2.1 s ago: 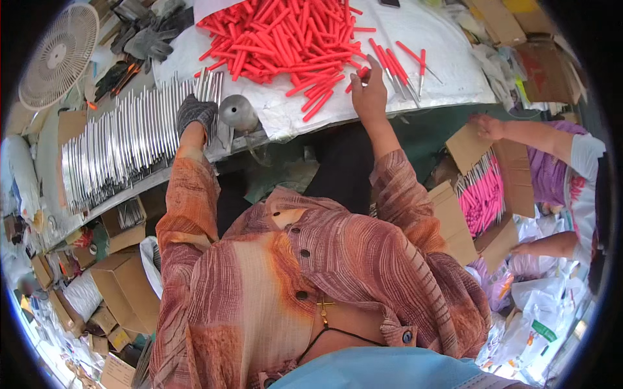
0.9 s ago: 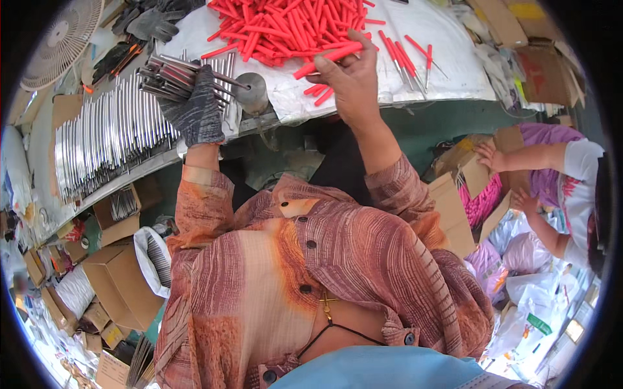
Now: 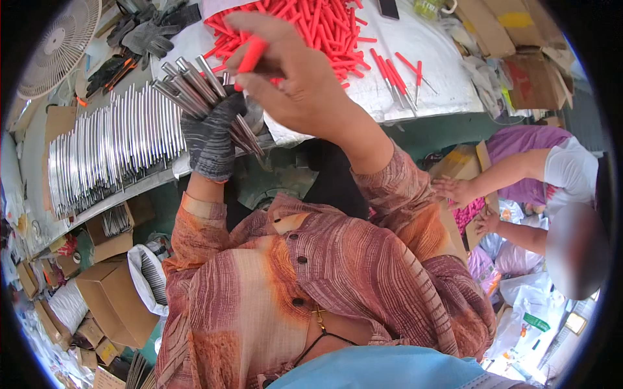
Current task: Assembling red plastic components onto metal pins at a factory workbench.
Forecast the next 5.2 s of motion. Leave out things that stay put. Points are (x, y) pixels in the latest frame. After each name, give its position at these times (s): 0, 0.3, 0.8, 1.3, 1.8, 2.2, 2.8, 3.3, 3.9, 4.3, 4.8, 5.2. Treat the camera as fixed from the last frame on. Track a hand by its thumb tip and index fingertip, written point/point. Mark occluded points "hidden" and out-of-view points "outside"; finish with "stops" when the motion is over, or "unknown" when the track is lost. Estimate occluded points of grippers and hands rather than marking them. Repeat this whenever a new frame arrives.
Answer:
bundle of metal pins: (204, 101) (213, 108) (198, 127) (184, 128) (184, 109) (211, 101) (210, 109) (198, 125) (175, 117) (204, 106) (208, 107) (214, 116)
red plastic handle: (250, 58) (235, 83) (315, 12) hidden hidden hidden hidden hidden hidden hidden hidden hidden
red plastic handle: hidden hidden hidden hidden (333, 62) (305, 74) (236, 72) (245, 68) (342, 63) (374, 66) stops
red plastic handle: hidden hidden hidden hidden hidden hidden hidden hidden (355, 66) (320, 51) (262, 50) (224, 91)
left hand: (238, 97)/(229, 84) (210, 97)/(221, 87) (189, 116)/(195, 108) (176, 116)/(181, 105) (200, 98)/(188, 91) (241, 102)/(230, 90) (225, 103)/(227, 93) (190, 110)/(195, 101) (179, 102)/(182, 94) (230, 104)/(214, 90) (239, 100)/(232, 91) (221, 101)/(227, 94)
right hand: (249, 72)/(251, 19) (231, 67)/(224, 85) (296, 9)/(295, 23) (349, 66)/(352, 62) (339, 71)/(337, 56) (316, 66)/(319, 48) (226, 91)/(228, 74) (220, 73)/(227, 82) (360, 77)/(354, 61) (314, 55)/(337, 21) (250, 69)/(276, 11) (223, 76)/(226, 93)

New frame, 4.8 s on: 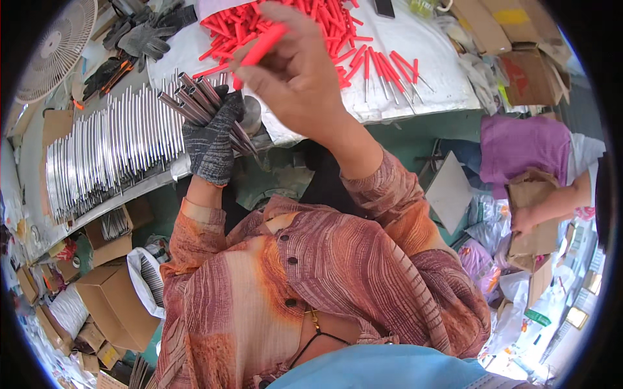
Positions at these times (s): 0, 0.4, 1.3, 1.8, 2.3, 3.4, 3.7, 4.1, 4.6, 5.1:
bundle of metal pins: (204, 109) (211, 117) (174, 130) (197, 107) (205, 108) (205, 129) (198, 131) (185, 130) (202, 105) (204, 107)
red plastic handle: (259, 51) (221, 92) hidden hidden hidden hidden hidden hidden hidden hidden
red plastic handle: hidden hidden (351, 74) (301, 56) (258, 79) (218, 86) hidden hidden hidden hidden
red plastic handle: hidden hidden hidden hidden (360, 57) (360, 57) (360, 57) (358, 51) (302, 55) (245, 62)
left hand: (236, 101)/(228, 92) (217, 103)/(223, 95) (160, 110)/(167, 105) (226, 104)/(213, 95) (236, 99)/(228, 89) (197, 99)/(207, 102) (187, 110)/(191, 100) (173, 109)/(174, 105) (204, 103)/(200, 92) (235, 103)/(229, 94)
right hand: (247, 70)/(272, 11) (220, 77)/(223, 94) (355, 72)/(353, 69) (311, 47)/(324, 21) (269, 88)/(261, 70) (215, 86)/(219, 96) (378, 28)/(389, 27) (348, 58)/(361, 51) (292, 56)/(323, 24) (236, 85)/(237, 44)

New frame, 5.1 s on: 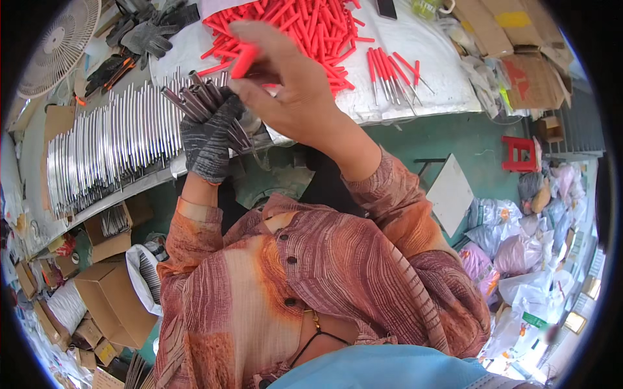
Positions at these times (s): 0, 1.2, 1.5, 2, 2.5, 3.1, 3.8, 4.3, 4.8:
bundle of metal pins: (204, 105) (178, 121) (184, 106) (207, 106) (212, 120) (188, 128) (206, 105) (206, 109) (212, 129)
red plastic handle: hidden (341, 83) (324, 61) (286, 66) (224, 90) (373, 63) hidden hidden hidden
red plastic handle: hidden hidden hidden hidden hidden hidden (308, 62) (271, 53) (224, 92)
left hand: (235, 102)/(229, 93) (174, 103)/(174, 95) (187, 99)/(191, 86) (239, 99)/(231, 90) (210, 99)/(222, 93) (181, 102)/(182, 98) (235, 102)/(223, 91) (240, 103)/(232, 91) (201, 98)/(216, 94)
right hand: (235, 83)/(237, 43) (352, 87)/(352, 78) (349, 67)/(351, 59) (307, 58)/(320, 35) (222, 77)/(221, 88) (364, 64)/(373, 58) (333, 54)/(339, 40) (266, 56)/(278, 24) (226, 79)/(223, 94)

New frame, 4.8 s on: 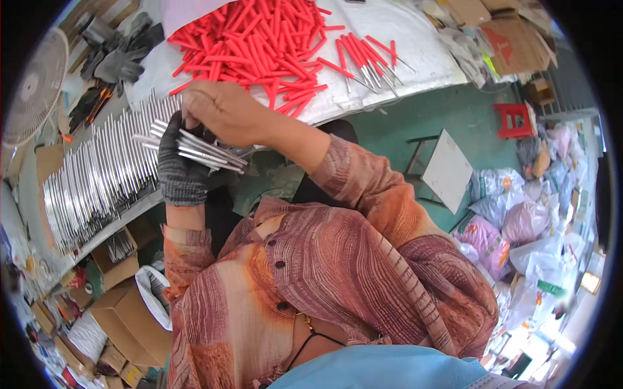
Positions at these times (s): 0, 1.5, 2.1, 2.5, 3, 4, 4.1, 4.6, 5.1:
bundle of metal pins: (191, 148) (183, 124) (188, 135) (180, 153) (159, 151) (181, 127) (183, 127) (186, 119) (188, 121)
red plastic handle: (192, 112) (332, 67) (332, 67) (332, 67) hidden hidden hidden hidden hidden
red plastic handle: hidden (234, 56) (199, 110) (225, 65) hidden hidden hidden hidden hidden
red plastic handle: hidden hidden hidden hidden (293, 63) (219, 95) (213, 94) (186, 81) (234, 63)
left hand: (175, 120)/(189, 112) (211, 117)/(205, 107) (206, 120)/(201, 111) (173, 131)/(173, 118) (153, 132)/(142, 122) (212, 118)/(206, 107) (213, 119)/(207, 107) (218, 117)/(213, 108) (217, 118)/(213, 106)
right hand: (190, 99)/(192, 114) (233, 58)/(256, 19) (184, 95)/(186, 91) (217, 63)/(221, 68) (293, 74)/(296, 60) (235, 98)/(232, 88) (228, 93)/(227, 84) (173, 115)/(178, 60) (233, 55)/(254, 21)

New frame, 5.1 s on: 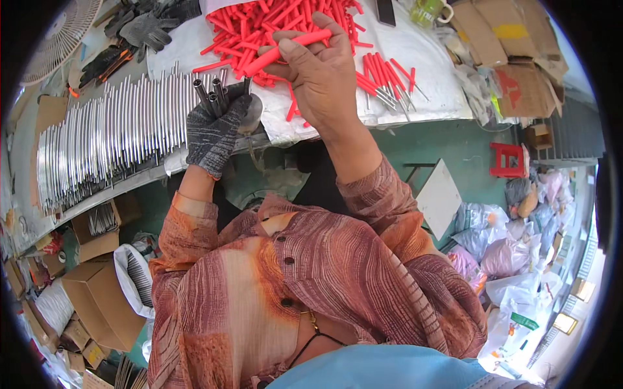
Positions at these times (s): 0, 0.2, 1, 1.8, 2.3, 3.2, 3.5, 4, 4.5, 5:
bundle of metal pins: (214, 99) (211, 101) (207, 109) (173, 130) (193, 93) (206, 108) (186, 128) (172, 124) (204, 97) (216, 102)
red plastic handle: (286, 52) (286, 53) (243, 86) hidden hidden hidden hidden hidden hidden hidden
red plastic handle: hidden hidden hidden (333, 71) (322, 49) (242, 88) (226, 97) hidden hidden hidden
red plastic handle: hidden hidden hidden hidden hidden hidden hidden hidden (321, 44) (284, 42)
left hand: (245, 102)/(242, 90) (243, 103)/(240, 91) (235, 104)/(232, 94) (163, 108)/(157, 96) (221, 91)/(210, 70) (237, 103)/(231, 90) (180, 98)/(195, 96) (165, 99)/(173, 88) (223, 93)/(218, 78) (237, 103)/(235, 92)
right hand: (291, 44)/(314, 19) (293, 47)/(313, 27) (235, 69)/(227, 78) (335, 72)/(341, 64) (319, 66)/(323, 55) (234, 74)/(230, 73) (226, 80)/(224, 95) (345, 70)/(352, 65) (321, 59)/(330, 42) (288, 40)/(314, 9)

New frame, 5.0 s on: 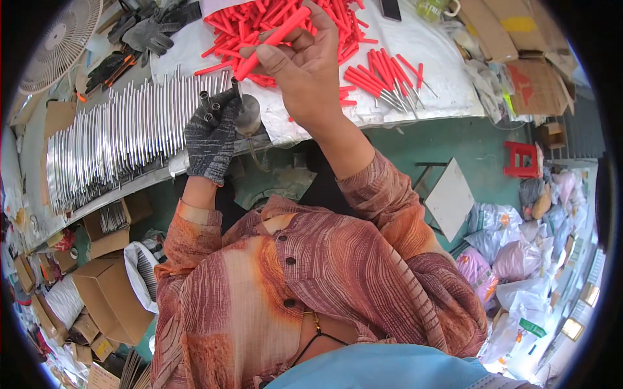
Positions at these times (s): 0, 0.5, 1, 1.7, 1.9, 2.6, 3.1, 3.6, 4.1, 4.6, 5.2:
bundle of metal pins: (214, 105) (213, 104) (213, 106) (198, 129) (187, 135) (173, 108) (213, 106) (227, 119) (232, 121) (192, 136) (179, 123)
red plastic handle: (272, 43) (268, 49) (275, 50) (223, 94) hidden hidden hidden hidden hidden hidden hidden
red plastic handle: hidden hidden hidden hidden hidden (344, 59) (295, 68) (241, 58) (235, 89) (253, 55) hidden
left hand: (234, 105)/(232, 94) (238, 106)/(237, 94) (237, 105)/(236, 95) (192, 100)/(210, 98) (162, 110)/(188, 101) (182, 84)/(192, 79) (233, 105)/(233, 91) (244, 110)/(244, 93) (224, 95)/(232, 92) (176, 111)/(201, 107) (168, 99)/(187, 91)
right hand: (273, 41)/(303, 6) (267, 46)/(291, 19) (268, 48)/(302, 18) (225, 81)/(223, 95) (302, 17)/(296, 22) (340, 64)/(347, 54) (322, 60)/(330, 49) (229, 67)/(225, 36) (236, 70)/(228, 74) (250, 65)/(258, 32) (345, 89)/(339, 84)

